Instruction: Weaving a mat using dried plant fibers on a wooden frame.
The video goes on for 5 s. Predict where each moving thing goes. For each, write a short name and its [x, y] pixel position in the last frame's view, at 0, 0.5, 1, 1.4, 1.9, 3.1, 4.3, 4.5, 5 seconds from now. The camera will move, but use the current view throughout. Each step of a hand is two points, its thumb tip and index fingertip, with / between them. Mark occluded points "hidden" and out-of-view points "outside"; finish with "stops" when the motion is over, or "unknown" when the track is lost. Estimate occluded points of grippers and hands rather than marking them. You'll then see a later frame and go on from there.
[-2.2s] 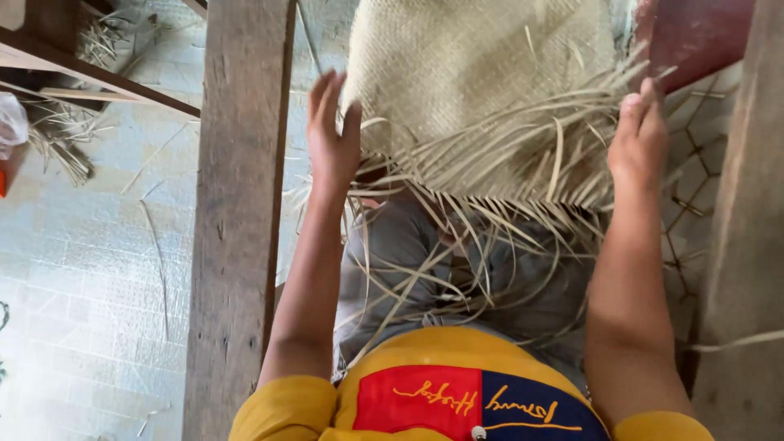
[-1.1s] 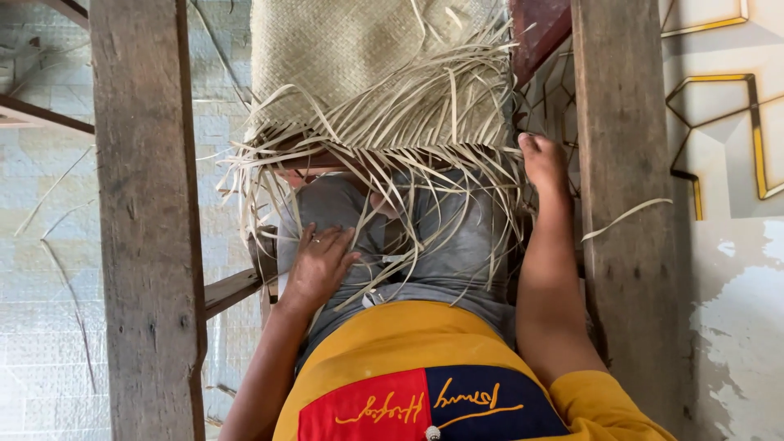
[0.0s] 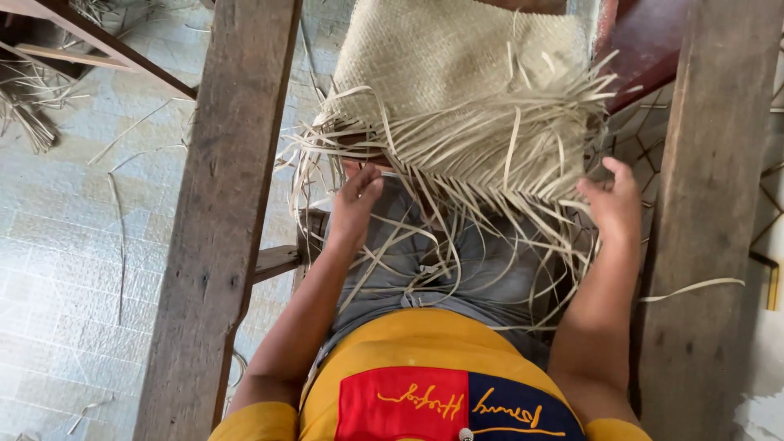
partly woven straw mat with loose fiber ends: [463, 100] [477, 135] [473, 105] [468, 108] [470, 104] [517, 179] [521, 140] [522, 143] [522, 148]
left hand: [378, 184]/[372, 166] [390, 185]/[373, 169] [400, 220]/[401, 201] [366, 258]/[368, 238] [386, 200]/[383, 183] [419, 172]/[399, 189] [436, 162]/[426, 151] [444, 158]/[434, 149] [439, 159]/[428, 149]
right hand: [581, 183]/[608, 163] [545, 267]/[549, 242] [583, 200]/[592, 181] [583, 212]/[606, 202] [581, 161]/[587, 167] [546, 300]/[560, 293] [455, 158]/[453, 136] [460, 173]/[457, 167] [551, 191]/[540, 161]

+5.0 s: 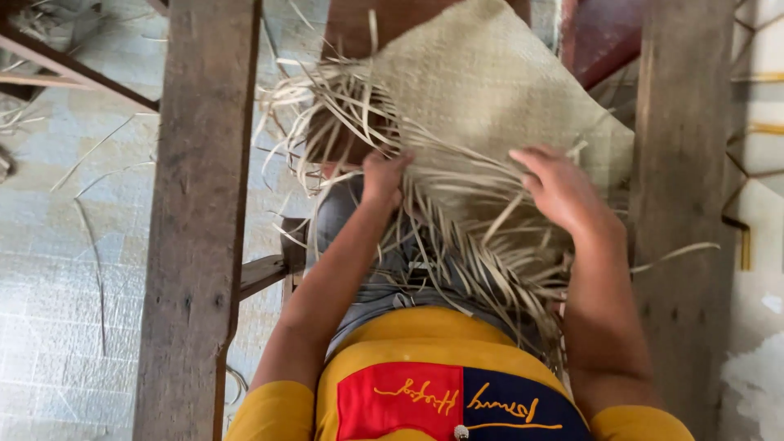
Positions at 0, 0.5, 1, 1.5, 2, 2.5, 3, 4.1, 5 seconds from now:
partly woven straw mat with loose fiber ends: [496, 137] [479, 128] [456, 136] [462, 206] [455, 215] [446, 204] [457, 224] [481, 230] [499, 223]
left hand: [415, 155]/[403, 146] [375, 206]/[367, 202] [391, 242]/[418, 233] [296, 392]/[298, 351] [364, 343]/[397, 311] [369, 295]/[395, 283] [403, 336]/[430, 321] [394, 188]/[393, 187] [467, 152]/[436, 161]
right hand: [527, 178]/[514, 149] [529, 238]/[517, 217] [502, 207]/[500, 202] [405, 309]/[400, 295] [422, 254]/[439, 195] [459, 316]/[447, 262] [450, 310]/[458, 300] [444, 211]/[461, 223] [433, 200]/[454, 193]

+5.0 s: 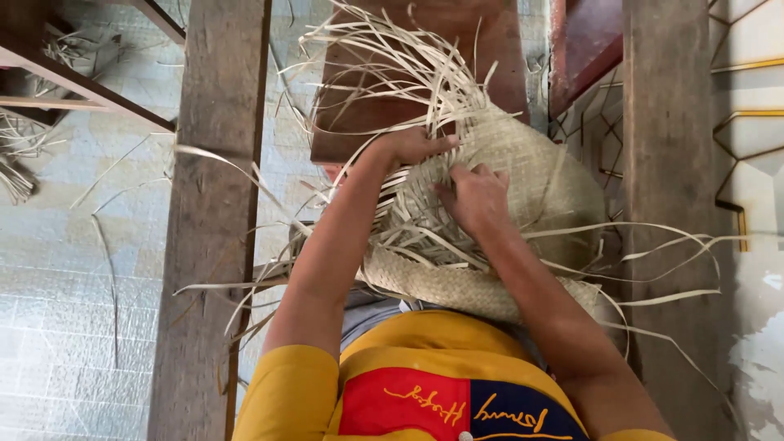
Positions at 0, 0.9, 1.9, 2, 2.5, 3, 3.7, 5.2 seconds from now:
partly woven straw mat with loose fiber ends: [496, 208] [497, 202] [435, 27] [430, 33] [538, 60] [514, 93] [494, 120] [451, 122]
left hand: [462, 141]/[434, 155] [452, 132]/[436, 153] outside outside outside [372, 54]/[344, 67] [412, 133]/[393, 146] [346, 123]/[354, 118]
right hand: [433, 188]/[452, 182] [425, 189]/[439, 203] [457, 155]/[455, 154] [405, 176]/[397, 164] [387, 185]/[397, 166] [566, 160]/[561, 141] [509, 190]/[512, 183] [510, 192]/[521, 177]

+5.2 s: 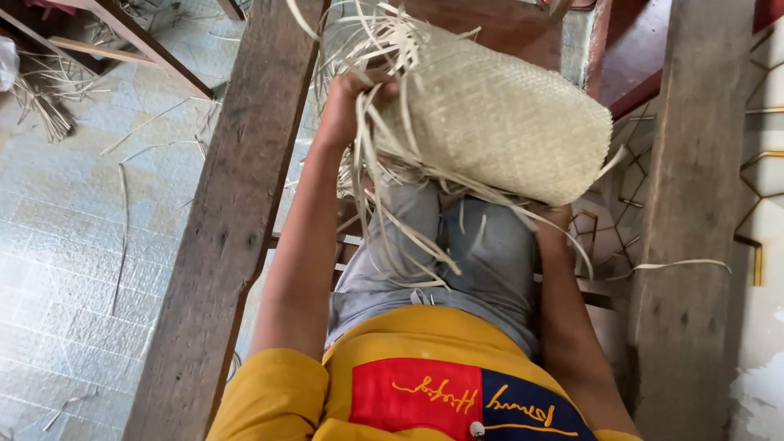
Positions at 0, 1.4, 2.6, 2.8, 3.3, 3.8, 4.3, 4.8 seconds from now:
partly woven straw mat with loose fiber ends: [490, 116] [494, 138] [504, 131] [504, 127] [510, 115] [494, 110] [495, 100] [493, 111]
left hand: [397, 92]/[405, 89] [423, 133]/[424, 133] [409, 139]/[415, 117] [440, 119]/[431, 105] [438, 78]/[449, 48] [420, 64]/[399, 64] [399, 110]/[391, 101] [400, 133]/[397, 123]
right hand: [532, 199]/[545, 187] [457, 159]/[468, 140] [585, 169]/[601, 156] [510, 137]/[516, 127] [597, 96]/[604, 116] [546, 73]/[543, 50] [439, 104]/[437, 81] [413, 112]/[418, 101]

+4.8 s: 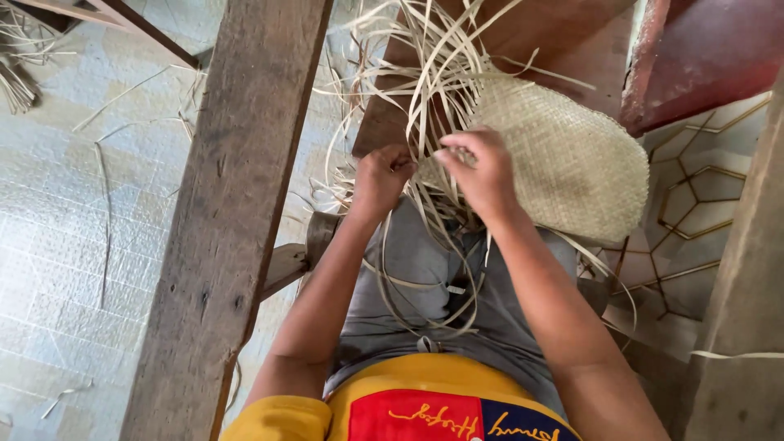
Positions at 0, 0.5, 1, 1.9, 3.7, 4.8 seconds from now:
left hand: [417, 169]/[414, 155] [425, 159]/[410, 148] [483, 150]/[491, 138] [486, 166]/[493, 133] [461, 149]/[476, 130] [447, 151]/[452, 140]
right hand: [437, 154]/[444, 141] [429, 215]/[432, 209] [601, 185]/[598, 163] [623, 178]/[646, 152] [662, 363]/[670, 299] [458, 142]/[457, 135]

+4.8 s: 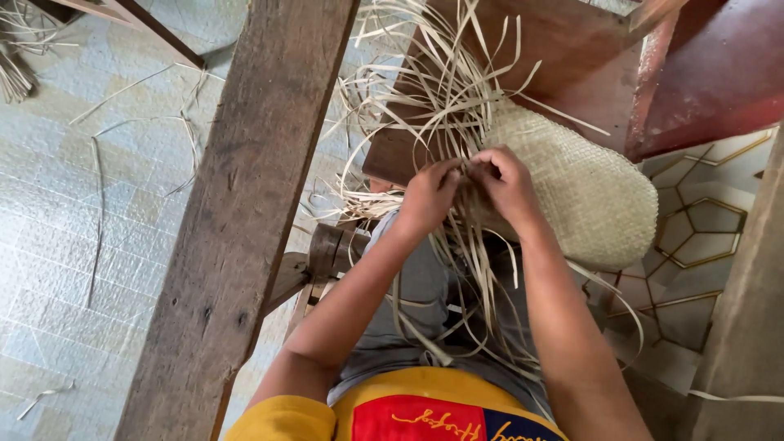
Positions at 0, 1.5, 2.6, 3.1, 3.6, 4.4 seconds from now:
partly woven straw mat with loose fiber ends: [551, 184] [569, 187] [557, 185] [551, 186] [564, 176] [560, 177]
left hand: [458, 173]/[463, 163] [458, 188]/[459, 184] [424, 195]/[421, 187] [420, 200]/[429, 197] [451, 141]/[458, 150] [474, 166]/[482, 151]
right hand: [470, 165]/[469, 159] [491, 164]/[503, 140] [491, 169]/[510, 138] [534, 149]/[549, 131] [640, 113]/[626, 130] [646, 120]/[634, 145]

